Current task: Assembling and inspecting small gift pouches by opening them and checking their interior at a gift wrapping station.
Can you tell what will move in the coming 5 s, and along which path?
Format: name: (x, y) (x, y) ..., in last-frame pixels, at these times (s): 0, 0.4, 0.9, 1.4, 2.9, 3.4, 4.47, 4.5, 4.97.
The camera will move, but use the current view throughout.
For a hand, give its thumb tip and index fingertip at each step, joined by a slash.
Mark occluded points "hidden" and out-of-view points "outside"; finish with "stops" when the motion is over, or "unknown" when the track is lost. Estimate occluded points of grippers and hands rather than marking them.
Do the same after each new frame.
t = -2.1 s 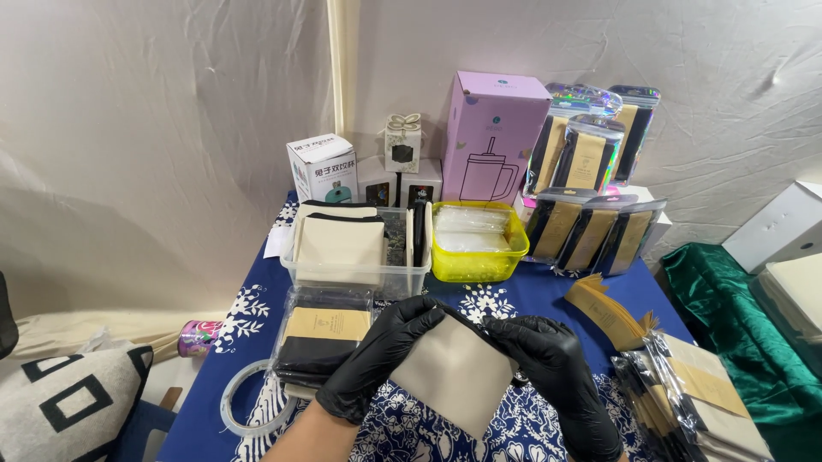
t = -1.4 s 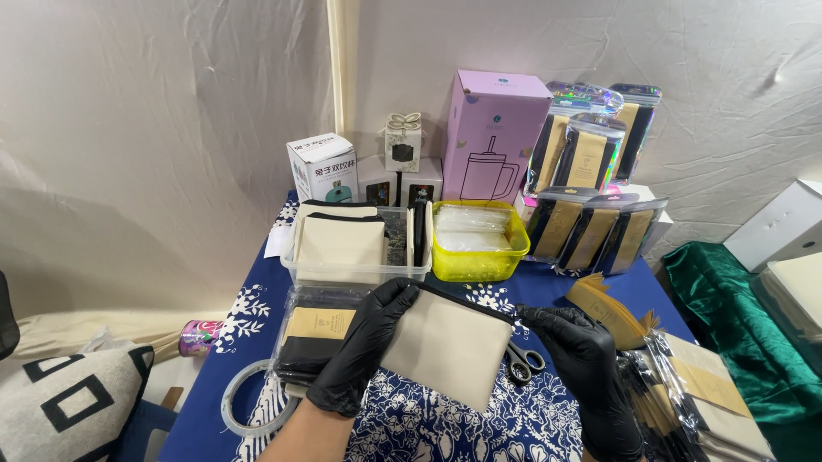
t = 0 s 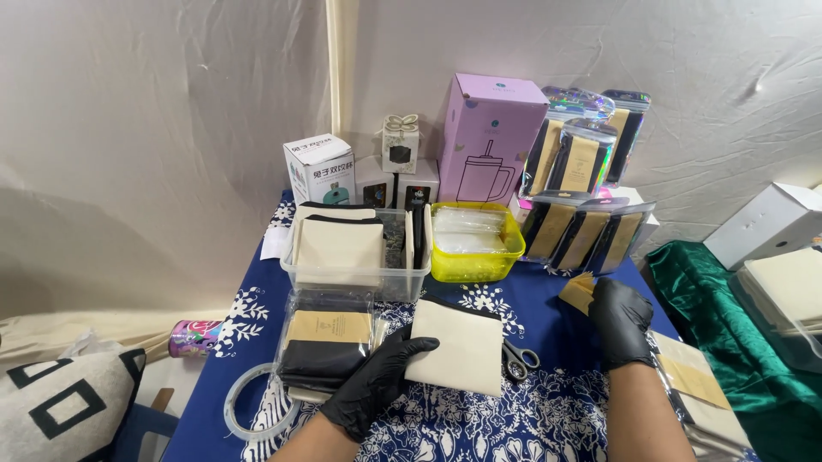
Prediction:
cream canvas pouch with black zipper: (456, 346) (452, 341) (452, 336) (446, 326) (441, 312) (443, 313) (450, 337) (450, 340) (457, 361)
kraft paper label band: (582, 289) (588, 278) (483, 316) (462, 325) (441, 312) (442, 312) (448, 331) (449, 334) (456, 356)
left hand: (437, 342)/(440, 326) (428, 348)/(435, 318) (437, 341)/(442, 323) (431, 329)/(428, 286) (405, 305)/(407, 282) (407, 306)/(411, 294) (428, 325)/(416, 315) (428, 327)/(415, 317) (437, 354)/(428, 338)
right hand: (596, 305)/(601, 292) (606, 279)/(606, 275) (493, 311)/(499, 304) (472, 325)/(475, 318) (471, 336)/(465, 313) (473, 336)/(472, 294) (475, 333)/(485, 317) (473, 339)/(483, 323) (484, 321)/(492, 318)

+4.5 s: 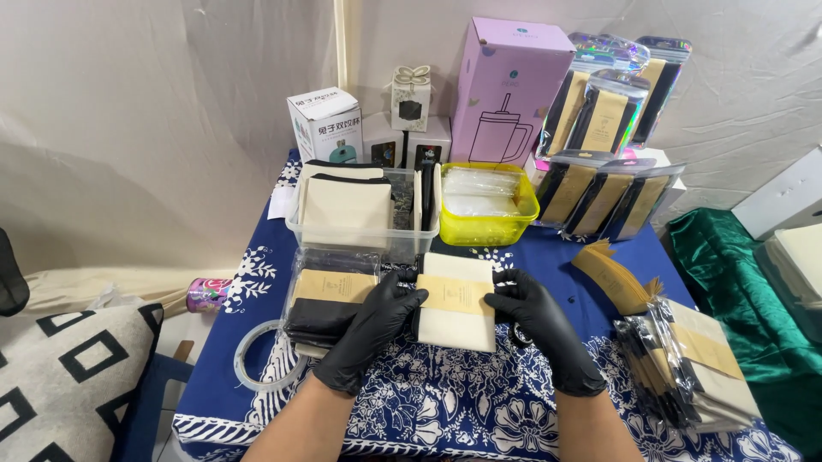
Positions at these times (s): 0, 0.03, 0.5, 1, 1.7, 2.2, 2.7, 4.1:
cream canvas pouch with black zipper: (456, 302) (456, 305) (463, 326) (464, 325) (462, 325) (463, 327) (464, 329) (460, 337)
kraft paper label band: (455, 295) (455, 298) (462, 321) (466, 324) (464, 325) (464, 327) (464, 329) (462, 334)
clear plastic sleeve: hidden hidden hidden hidden (463, 184) (474, 179) (487, 152) (450, 344)
left hand: (434, 288)/(422, 278) (434, 291)/(421, 280) (442, 319)/(434, 302) (451, 318)/(437, 304) (452, 319)/(445, 297) unknown
right hand: (482, 298)/(493, 282) (480, 304)/(492, 288) (492, 286)/(501, 284) (474, 189)/(474, 180) (466, 201)/(476, 172) (482, 161)/(483, 162) (508, 131)/(512, 121) (464, 304)/(457, 295)

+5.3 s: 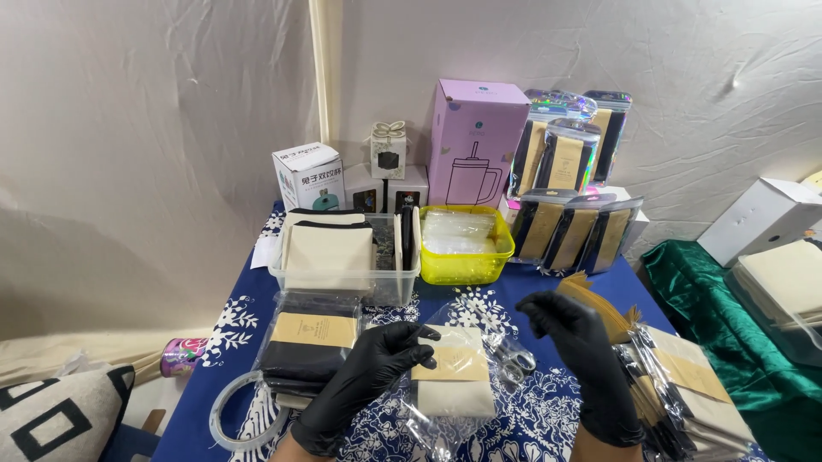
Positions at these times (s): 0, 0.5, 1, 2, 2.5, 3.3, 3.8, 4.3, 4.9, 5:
cream canvas pouch with black zipper: (452, 372) (452, 372) (452, 372) (448, 380) (445, 383) (534, 280) (532, 297) (491, 310) stops
kraft paper label band: (452, 366) (452, 366) (452, 366) (450, 380) (447, 387) (533, 282) (534, 297) (494, 311) stops
clear plastic sleeve: (460, 375) (449, 332) (449, 344) (450, 355) (459, 359) (415, 336) (437, 345) (447, 357) (431, 374) (427, 374)
left hand: (431, 348)/(437, 334) (399, 312)/(406, 306) (410, 321)/(417, 329) (422, 333)/(431, 337) (427, 340)/(432, 343) (401, 322)/(413, 315) (407, 328)/(421, 324) (429, 343)/(445, 338) (403, 336)/(446, 355) (405, 334)/(438, 349)
right hand: (529, 313)/(519, 307) (503, 307)/(493, 307) (477, 349)/(481, 342) (475, 367)/(466, 350) (477, 382)/(469, 356) (542, 297)/(548, 280) (541, 308)/(556, 284) (513, 319)/(520, 303) stops

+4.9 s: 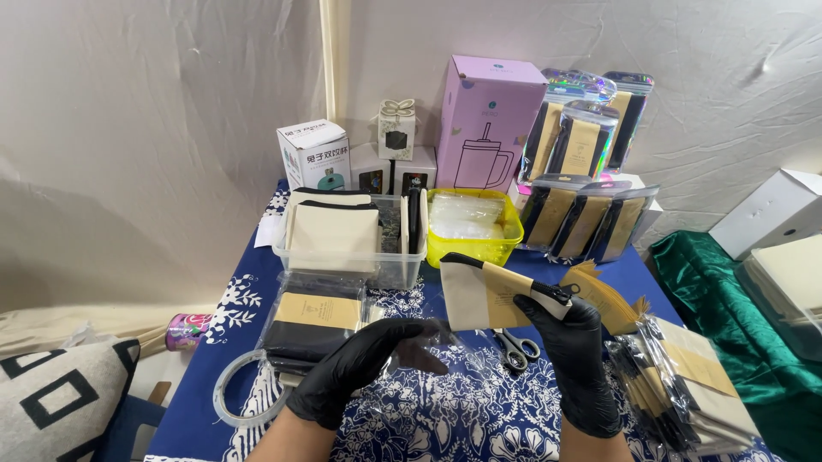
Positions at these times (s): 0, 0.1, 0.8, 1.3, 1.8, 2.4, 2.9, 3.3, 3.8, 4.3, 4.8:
cream canvas pouch with black zipper: (501, 294) (502, 296) (499, 305) (494, 318) (479, 341) (484, 315) (516, 269) (482, 293) (472, 294) (527, 286) (484, 340)
kraft paper label band: (506, 295) (507, 298) (504, 305) (499, 316) (486, 336) (490, 313) (520, 272) (483, 296) (478, 297) (529, 289) (491, 337)
clear plastic sleeve: (437, 359) (433, 360) (429, 383) (422, 364) (416, 384) (406, 326) (442, 261) (416, 280) (406, 271) (450, 279) (448, 343)
left hand: (410, 320)/(452, 341) (411, 319)/(444, 334) (403, 327)/(411, 324) (421, 311)/(434, 321) (423, 319)/(441, 312) (377, 295)/(377, 261) (438, 343)/(435, 286) (424, 316)/(433, 296) (427, 318)/(437, 296) (350, 284)/(366, 269) (445, 323)/(452, 292)
right hand: (523, 306)/(534, 290) (523, 307)/(532, 291) (520, 308)/(522, 292) (514, 319)/(516, 298) (500, 333)/(498, 313) (505, 316)/(506, 297) (523, 288)/(533, 267) (495, 309)/(513, 292) (497, 303)/(505, 289) (548, 295)/(557, 277) (515, 328)/(505, 316)

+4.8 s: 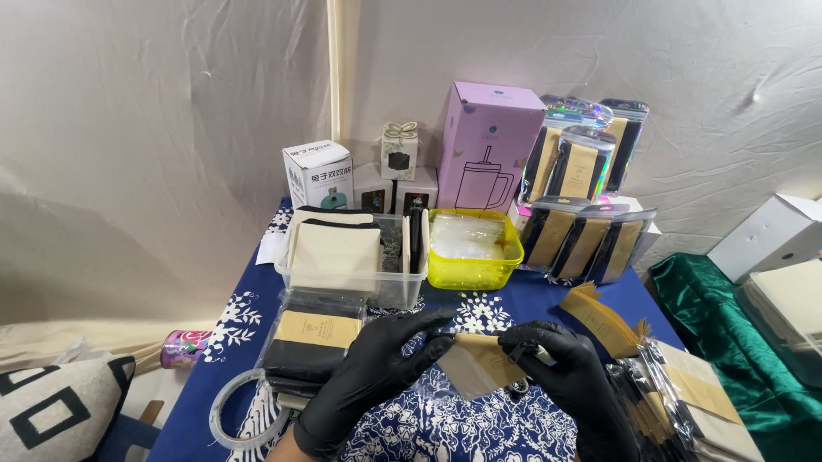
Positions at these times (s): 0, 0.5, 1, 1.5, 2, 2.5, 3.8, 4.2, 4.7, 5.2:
cream canvas pouch with black zipper: (485, 361) (490, 357) (493, 338) (507, 291) (480, 299) (467, 304) (469, 351) (482, 348) (477, 343) (473, 339)
kraft paper label band: (492, 358) (497, 353) (499, 333) (510, 294) (482, 301) (469, 306) (471, 350) (464, 340) (457, 335) (473, 338)
clear plastic sleeve: (450, 363) (461, 365) (457, 351) (462, 277) (448, 291) (444, 296) (463, 358) (482, 350) (477, 346) (470, 348)
left hand: (447, 343)/(454, 312) (460, 328)/(464, 322) (456, 302)/(462, 306) (432, 340)/(444, 347) (452, 326)/(466, 339) (466, 338)/(464, 325) (452, 329)/(462, 309) (446, 337)/(459, 320) (447, 342)/(452, 317) (447, 333)/(444, 314)
right hand: (516, 349)/(506, 337) (508, 343)/(503, 328) (503, 324)/(500, 296) (530, 293)/(533, 274) (500, 299)/(509, 284) (489, 304)/(488, 287) (505, 332)/(487, 324) (501, 357)/(491, 336) (517, 331)/(516, 317) (503, 306)/(495, 281)

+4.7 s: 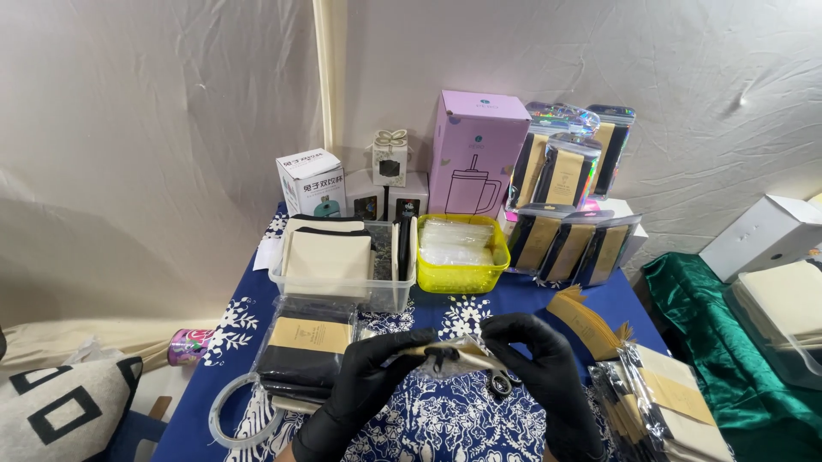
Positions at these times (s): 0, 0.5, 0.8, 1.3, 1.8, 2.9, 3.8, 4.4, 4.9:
cream canvas pouch with black zipper: (452, 357) (450, 352) (452, 364) (452, 375) (442, 372) (429, 351) (443, 360) (455, 376) (450, 385)
kraft paper label band: (434, 349) (450, 351) (455, 359) (457, 373) (444, 373) (432, 352) (447, 356) (461, 376) (457, 380)
clear plastic sleeve: (452, 359) (448, 360) (449, 372) (448, 383) (438, 382) (426, 364) (443, 367) (452, 381) (448, 390)
left hand: (424, 356)/(428, 332) (428, 344)/(426, 326) (432, 353)/(432, 334) (435, 358)/(438, 335) (423, 349)/(424, 325) (407, 335)/(403, 305) (433, 346)/(426, 316) (453, 353)/(450, 313) (449, 348)/(449, 317)
right hand: (492, 344)/(490, 331) (477, 322)/(471, 298) (460, 327)/(447, 305) (456, 331)/(440, 319) (455, 323)/(441, 303) (482, 334)/(476, 308) (481, 332)/(474, 310) (468, 332)/(463, 317) (459, 336)/(457, 328)

